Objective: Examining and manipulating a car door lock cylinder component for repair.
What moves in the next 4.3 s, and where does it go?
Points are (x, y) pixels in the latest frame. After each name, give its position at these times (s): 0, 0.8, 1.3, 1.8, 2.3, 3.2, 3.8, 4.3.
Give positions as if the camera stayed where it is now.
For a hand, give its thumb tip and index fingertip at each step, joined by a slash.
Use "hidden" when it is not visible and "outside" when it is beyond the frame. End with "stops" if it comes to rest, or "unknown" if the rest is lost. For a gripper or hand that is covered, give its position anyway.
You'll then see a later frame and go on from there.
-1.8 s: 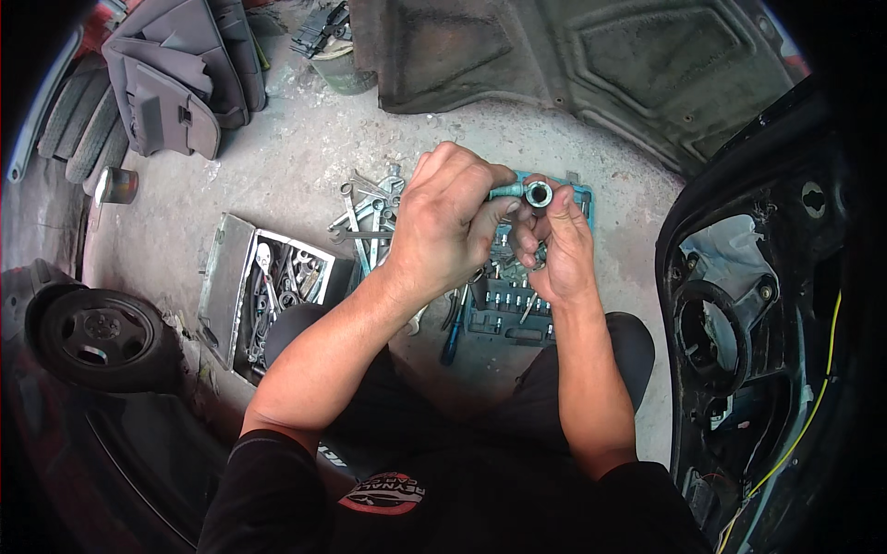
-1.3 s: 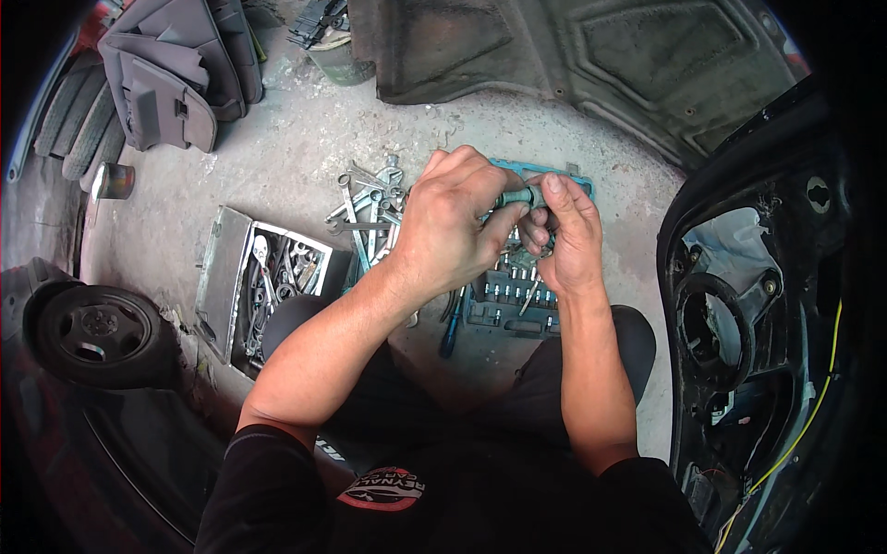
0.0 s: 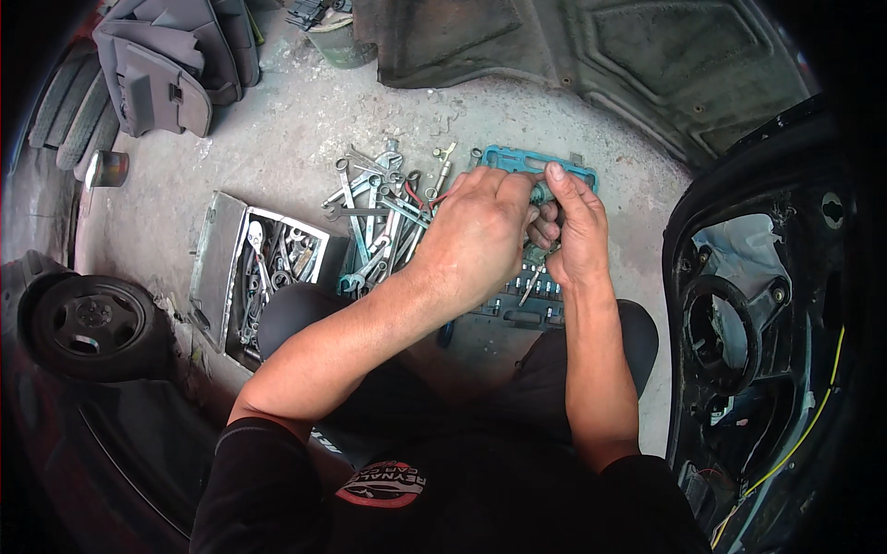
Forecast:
metal door lock cylinder: (539, 194) (527, 192) (538, 192) (539, 186) (540, 202) (551, 198) (560, 195) (567, 203)
left hand: (520, 212)/(524, 181) (531, 208)/(519, 190) (530, 210)/(536, 181) (522, 211)/(527, 188) (533, 225)/(529, 183) (550, 224)/(550, 212) (455, 169)/(443, 151) (469, 166)/(458, 151)
right hand: (551, 167)/(541, 182) (556, 163)/(523, 179) (569, 168)/(526, 172) (567, 167)/(522, 167) (577, 171)/(535, 166) (583, 198)/(558, 169) (552, 229)/(537, 149) (535, 237)/(548, 155)

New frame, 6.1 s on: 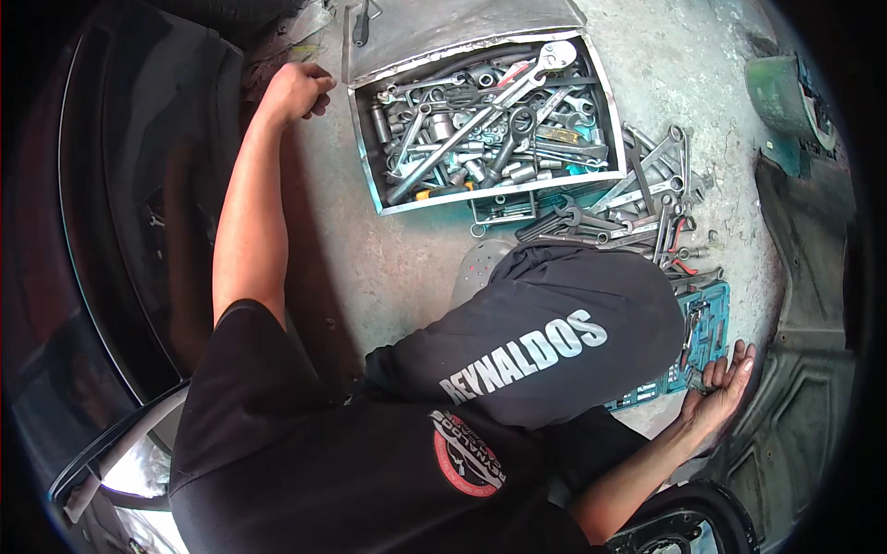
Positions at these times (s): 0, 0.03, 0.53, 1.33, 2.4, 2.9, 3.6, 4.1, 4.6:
metal door lock cylinder: hidden hidden hidden hidden hidden (741, 437) (750, 473) (736, 497) (718, 507)
small cast metal lock housing: (697, 379) (698, 379) (698, 381) (702, 414) (710, 445) (695, 432) (710, 459) (700, 486) (687, 500)
left hand: (332, 82)/(331, 83) (336, 87)/(335, 88) (431, 190)/(435, 180) (519, 66)/(517, 56) (555, 140)/(561, 127) (595, 309)/(615, 304) (599, 302)/(619, 296) (617, 263)/(641, 250) (661, 390)/(666, 381)
right hand: (752, 363)/(749, 342) (752, 362)/(749, 341) (752, 366)/(749, 349) (753, 412)/(755, 399) (757, 460)/(755, 443) (748, 425)/(750, 418) (756, 466)/(760, 456) (740, 488)/(751, 484) (722, 496)/(732, 496)

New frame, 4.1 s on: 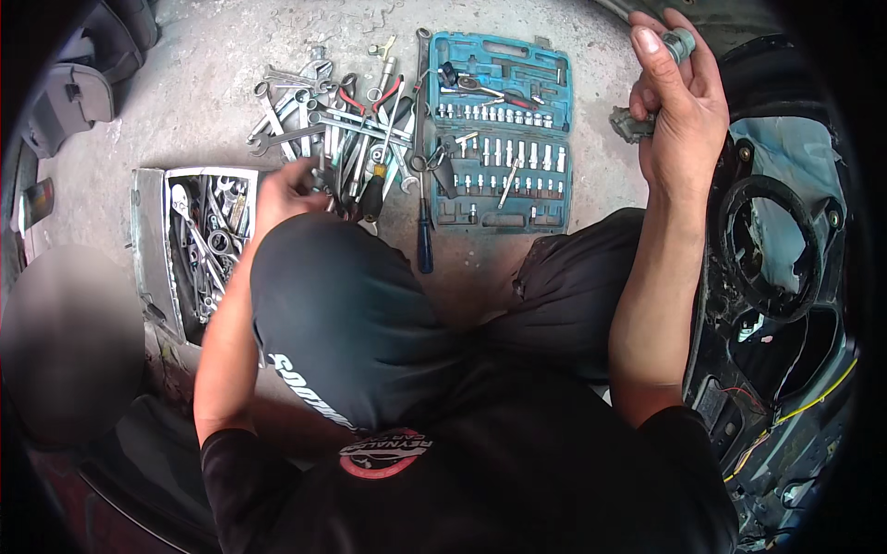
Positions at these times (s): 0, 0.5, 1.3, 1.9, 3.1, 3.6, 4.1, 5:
metal door lock cylinder: (675, 47) (698, 89) (656, 69) (567, 52) (548, 60) (550, 56) (553, 64) (539, 94)
small cast metal lock housing: (632, 125) (658, 152) (648, 145) hidden hidden hidden hidden hidden
thin bent screwdriver with black handle: (322, 172) hidden hidden (503, 33) (496, 65) (500, 59) (507, 66) (492, 84)
left hand: (321, 198)/(322, 166) (534, 144)/(535, 132) (609, 125)/(628, 110) (404, 110)/(479, 25) (428, 149)/(472, 58) (429, 141)/(486, 46) (433, 150)/(492, 51) (422, 138)/(473, 78)
right hand: (644, 35)/(664, 16) (665, 79)/(689, 57) (646, 80)/(627, 27) (521, 72)/(535, 26) (501, 87)/(518, 34) (504, 75)/(520, 37) (503, 81)/(518, 43) (517, 125)/(519, 80)

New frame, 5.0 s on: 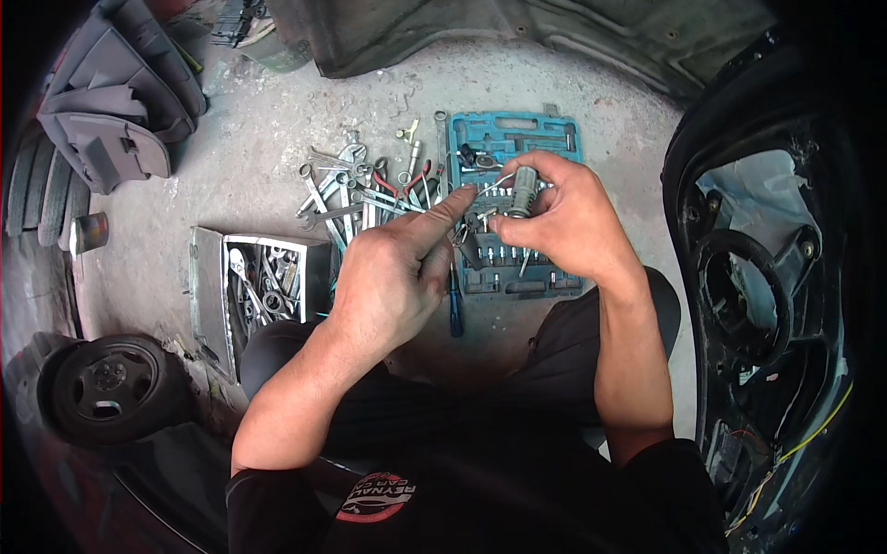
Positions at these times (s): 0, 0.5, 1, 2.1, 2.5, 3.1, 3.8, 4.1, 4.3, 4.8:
metal door lock cylinder: (523, 191) (532, 217) (513, 216) (515, 201) (509, 206) (506, 212) (510, 203) (506, 205) (509, 204) (554, 166)
thin bent screwdriver with black handle: (478, 194) (483, 223) (475, 225) (472, 217) (470, 221) (466, 230) (469, 220) (468, 220) (471, 222) (464, 180)
left hand: (427, 243)/(463, 191) (434, 265)/(475, 216) (425, 275)/(465, 218) (428, 264)/(458, 210) (439, 270)/(452, 223) (432, 279)/(445, 244) (432, 270)/(454, 220) (432, 270)/(450, 217) (442, 267)/(451, 221) (430, 237)/(449, 180)
right hand: (502, 224)/(508, 179) (509, 244)/(513, 199) (498, 250)/(505, 215) (485, 231)/(497, 193) (481, 239)/(496, 200) (483, 248)/(500, 209) (483, 232)/(503, 200) (480, 231)/(499, 198) (482, 230)/(502, 199) (572, 190)/(523, 120)

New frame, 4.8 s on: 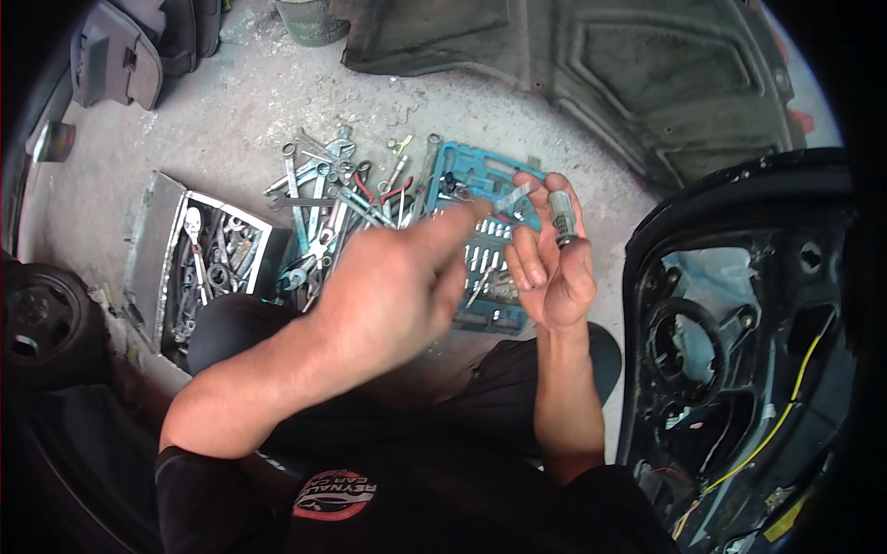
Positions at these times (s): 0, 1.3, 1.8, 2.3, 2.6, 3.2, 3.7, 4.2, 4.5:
metal door lock cylinder: (563, 217) (538, 193) (537, 200) (550, 207) (530, 208) (517, 226) (518, 228) (518, 223) (540, 206)
thin bent screwdriver with black handle: (496, 208) (514, 204) (514, 211) (487, 173) (489, 221) (501, 234) (504, 237) (499, 217) (496, 201)
left hand: (449, 249)/(483, 204) (467, 266)/(501, 202) (469, 267)/(505, 210) (430, 237)/(480, 168) (425, 261)/(484, 214) (440, 273)/(489, 229) (446, 276)/(491, 237) (455, 267)/(491, 229) (438, 236)/(481, 195)
right hand: (578, 241)/(543, 172) (553, 213)/(527, 157) (543, 219)/(527, 168) (530, 218)/(537, 169) (501, 214)/(526, 184) (488, 238)/(513, 210) (487, 240)/(512, 214) (488, 232)/(515, 211) (506, 224)/(532, 168)

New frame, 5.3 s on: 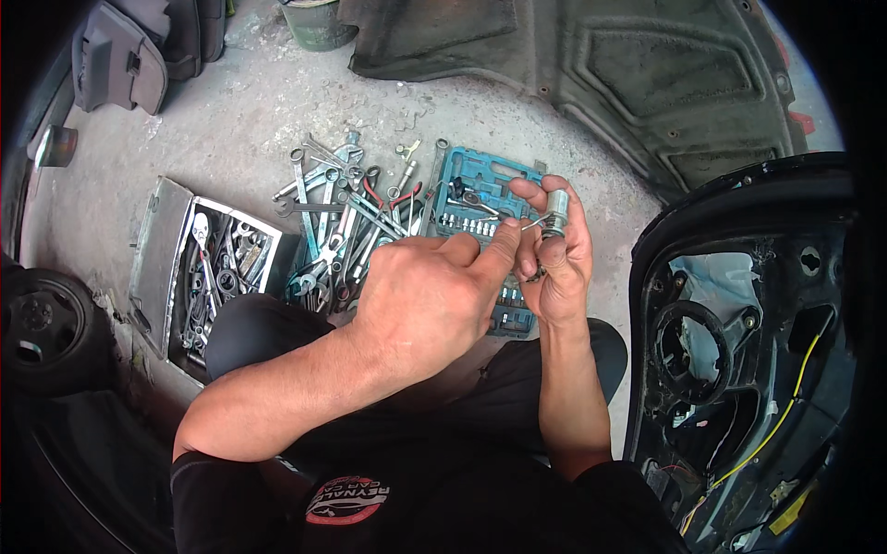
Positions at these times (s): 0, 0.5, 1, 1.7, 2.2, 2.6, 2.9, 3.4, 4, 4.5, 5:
metal door lock cylinder: (556, 213) (564, 217) (532, 222) (586, 235) (583, 222) (575, 218) (581, 218) (570, 218) (551, 210) (535, 224) (486, 207)
small cast metal lock housing: (535, 274) (543, 275) (537, 292) (528, 315) (523, 302) (525, 298) (530, 295) (522, 296) hidden hidden hidden
thin bent screwdriver with black handle: (523, 229) (501, 188) (502, 234) (535, 190) (531, 187) (530, 201) (520, 220) (522, 221) (500, 222) (451, 224) (414, 212)
left hand: (470, 282)/(512, 225) (448, 253)/(501, 190) (443, 270)/(497, 231) (455, 227)/(522, 176) (458, 223)/(519, 178) (463, 233)/(514, 196) (476, 231)/(499, 215) (476, 239)/(506, 216) (451, 260)/(469, 232) (405, 232)/(438, 209) (397, 247)/(390, 233)
right hand: (558, 241)/(541, 175) (561, 242)/(548, 178) (509, 232)/(526, 202) (626, 272)/(555, 180) (633, 263)/(559, 175) (604, 256)/(556, 167) (608, 261)/(553, 167) (615, 256)/(536, 175) (575, 258)/(521, 161) (573, 280)/(475, 167) (536, 258)/(422, 153)

